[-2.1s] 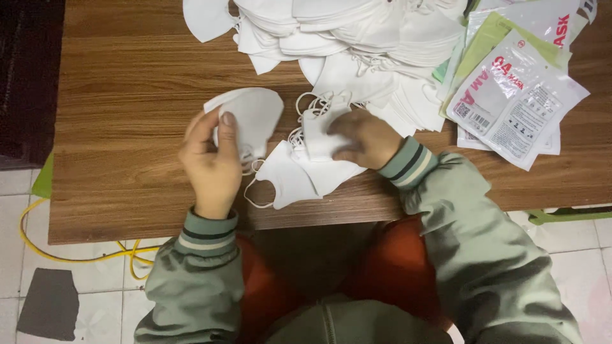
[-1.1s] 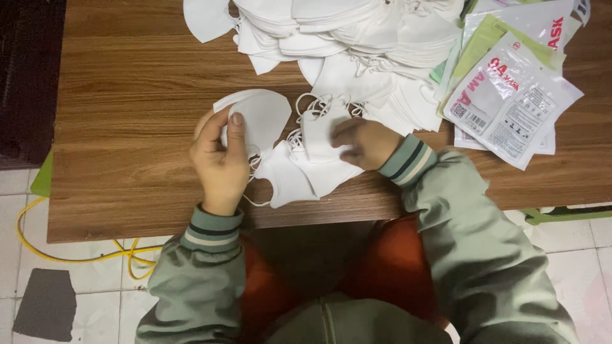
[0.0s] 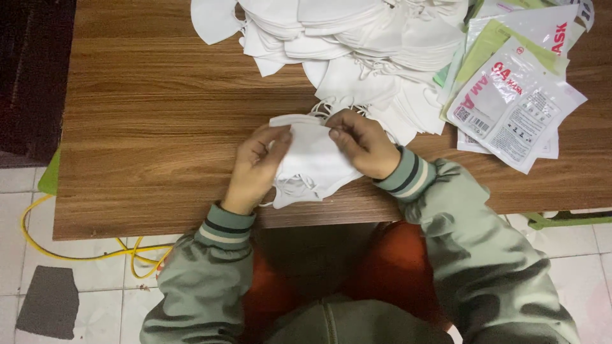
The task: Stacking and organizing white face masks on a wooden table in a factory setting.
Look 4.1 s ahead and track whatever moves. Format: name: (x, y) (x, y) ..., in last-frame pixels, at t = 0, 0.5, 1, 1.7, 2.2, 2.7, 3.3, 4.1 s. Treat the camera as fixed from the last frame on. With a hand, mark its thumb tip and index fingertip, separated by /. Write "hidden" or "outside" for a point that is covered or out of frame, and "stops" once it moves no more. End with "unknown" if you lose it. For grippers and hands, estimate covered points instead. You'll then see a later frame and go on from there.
small stack of white masks: (304, 151) (254, 118) (256, 119) (261, 121) (298, 142) (277, 124) (268, 121) (237, 102)
thick stack of white masks: (337, 12) (337, 12) (337, 12) (337, 12) (337, 12) (337, 12) outside (381, 45)
left hand: (287, 137)/(295, 133) (234, 116)/(235, 111) (242, 115)/(244, 112) (249, 118)/(253, 114) (279, 130)/(285, 126) (264, 118)/(267, 125) (254, 116)/(257, 118) (214, 96)/(219, 109)
right hand: (335, 131)/(327, 127) (333, 157)/(328, 138) (338, 160)/(331, 141) (342, 152)/(341, 149) (334, 134)/(327, 127) outside (366, 21)/outside (374, 91)/(376, 40)

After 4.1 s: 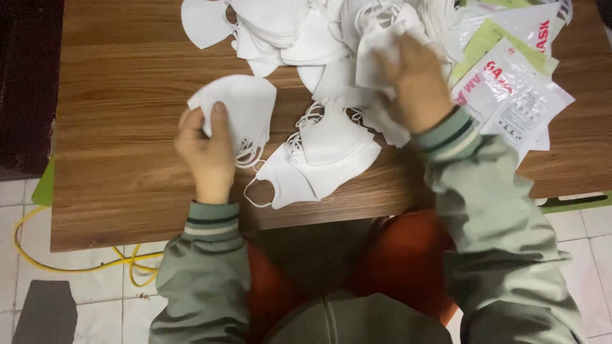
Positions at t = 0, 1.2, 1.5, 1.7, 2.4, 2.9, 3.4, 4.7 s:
small stack of white masks: (239, 111) (265, 118) (276, 123) (270, 122) (279, 108) (286, 119) (270, 111) (233, 102)
thick stack of white masks: (384, 53) (382, 91) (390, 94) stops
left hand: (216, 106)/(221, 118) (244, 111)/(243, 107) (255, 121)/(248, 96) (249, 122)/(259, 111) (265, 110)/(270, 103) (275, 120)/(274, 114) (251, 111)/(256, 107) (209, 104)/(213, 100)
right hand: (374, 94)/(376, 45) (400, 78)/(411, 51) (400, 65)/(401, 48) (408, 52)/(403, 43) (369, 90)/(366, 85) (376, 84)/(378, 68) (389, 72)/(390, 66) (334, 151)/(320, 136)

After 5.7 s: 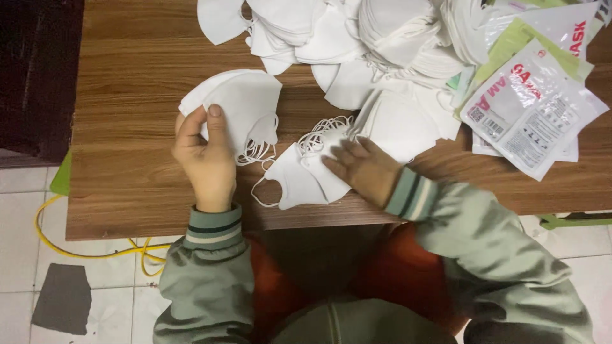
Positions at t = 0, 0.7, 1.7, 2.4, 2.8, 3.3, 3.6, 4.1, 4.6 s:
small stack of white masks: (236, 105) (235, 105) (239, 115) (319, 149) (317, 147) (306, 144) stops
thick stack of white masks: (397, 124) (380, 109) (399, 123) stops
single white folded mask: (297, 180) (297, 180) (315, 193) (324, 159) hidden hidden hidden hidden hidden
loose pile of white masks: (332, 161) (376, 132) hidden hidden hidden hidden hidden hidden hidden
left hand: (215, 108)/(217, 104) (210, 107)/(211, 102) (215, 110)/(219, 109) (296, 131)/(305, 130) (295, 134)/(295, 131) (288, 127)/(281, 123) (279, 125)/(280, 120) (247, 115)/(248, 112) (242, 112)/(243, 107)
right hand: (350, 177)/(328, 160) (397, 91)/(397, 78) (326, 177)/(323, 163) (338, 141)/(339, 135) (400, 100)/(403, 86) (404, 120)/(423, 100) (401, 119)/(430, 81) (419, 116)/(411, 103) (389, 116)/(417, 81)

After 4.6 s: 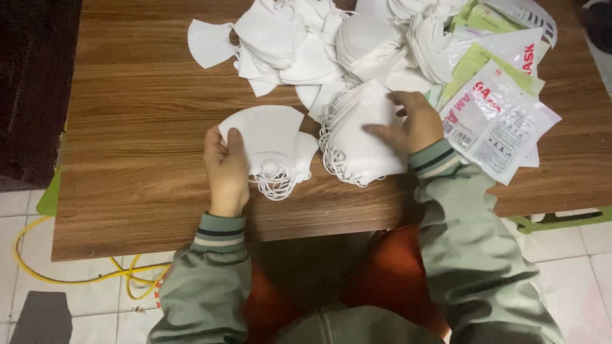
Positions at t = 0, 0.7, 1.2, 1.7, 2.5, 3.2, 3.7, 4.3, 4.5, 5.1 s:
small stack of white masks: (297, 159) (297, 159) (275, 154) (326, 139) hidden hidden hidden hidden hidden hidden
small stack of white masks: (263, 137) (236, 125) (199, 116) (208, 119) (287, 145) (308, 161) (303, 158) (288, 146) (283, 144) (307, 163)
left hand: (231, 128)/(232, 124) (199, 124)/(199, 118) (157, 121)/(161, 115) (170, 120)/(171, 112) (261, 132)/(263, 123) (277, 141)/(287, 133) (282, 148)/(272, 118) (273, 146)/(280, 135) (275, 147)/(277, 135) (299, 154)/(302, 151)
right hand: (368, 129)/(391, 97) (387, 113)/(392, 67) (279, 158)/(289, 114) (336, 145)/(335, 110) (378, 105)/(381, 97) (321, 145)/(323, 139) (308, 165)/(314, 124) (376, 120)/(392, 84) (380, 122)/(391, 85) (320, 152)/(320, 145)

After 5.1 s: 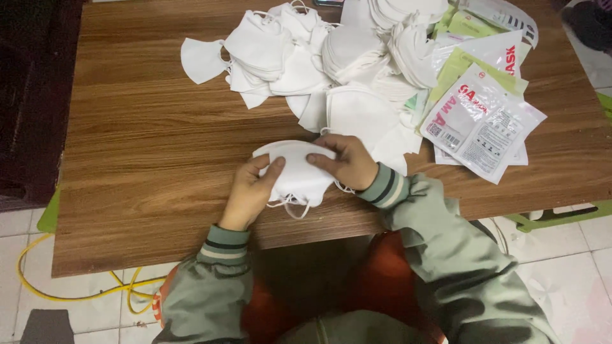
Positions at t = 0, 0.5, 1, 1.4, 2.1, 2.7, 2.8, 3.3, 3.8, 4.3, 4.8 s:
small stack of white masks: (296, 170) (280, 156) (278, 161) (304, 172) (283, 158) (283, 158) (282, 158) (268, 153) (299, 171) (291, 168) (283, 160)
left hand: (288, 162)/(292, 159) (259, 147)/(266, 149) (272, 153)/(279, 155) (290, 161)/(297, 162) (263, 147)/(271, 146) (258, 147)/(267, 148) (259, 147)/(268, 148) (259, 149)/(263, 149) (286, 160)/(293, 160) (279, 159)/(283, 161) (268, 149)/(275, 150)
right hand: (309, 159)/(308, 152) (364, 124)/(371, 92) (344, 138)/(344, 129) (315, 157)/(313, 152) (363, 124)/(369, 92) (363, 124)/(367, 89) (365, 123)/(367, 91) (347, 125)/(349, 119) (316, 155)/(317, 154) (330, 143)/(331, 131) (367, 126)/(375, 95)

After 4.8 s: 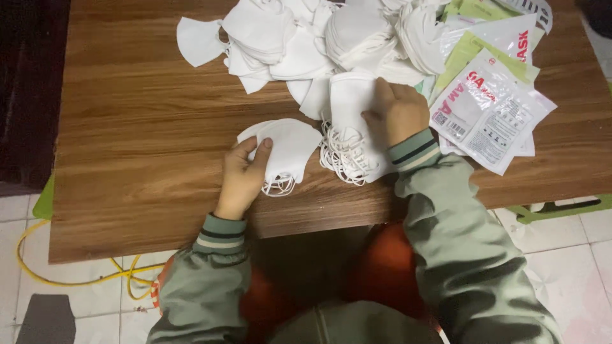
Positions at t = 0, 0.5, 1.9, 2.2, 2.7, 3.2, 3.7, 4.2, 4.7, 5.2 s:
small stack of white masks: (284, 149) (269, 144) (281, 148) (278, 148) (286, 149) (289, 153) (284, 153) (295, 155) stops
left hand: (269, 138)/(276, 138) (258, 137)/(262, 137) (264, 136)/(267, 134) (261, 134)/(265, 134) (267, 134)/(272, 131) (280, 143)/(279, 141) (272, 139)/(275, 137) (273, 140)/(277, 139) (282, 143)/(279, 140) (279, 142)/(271, 135)
right hand: (372, 115)/(381, 82) (356, 113)/(356, 106) (362, 119)/(375, 77) (361, 117)/(373, 84) (320, 137)/(323, 126) (332, 128)/(334, 114) (369, 114)/(383, 72) (329, 133)/(329, 123) (345, 128)/(348, 109) (374, 138)/(397, 98)

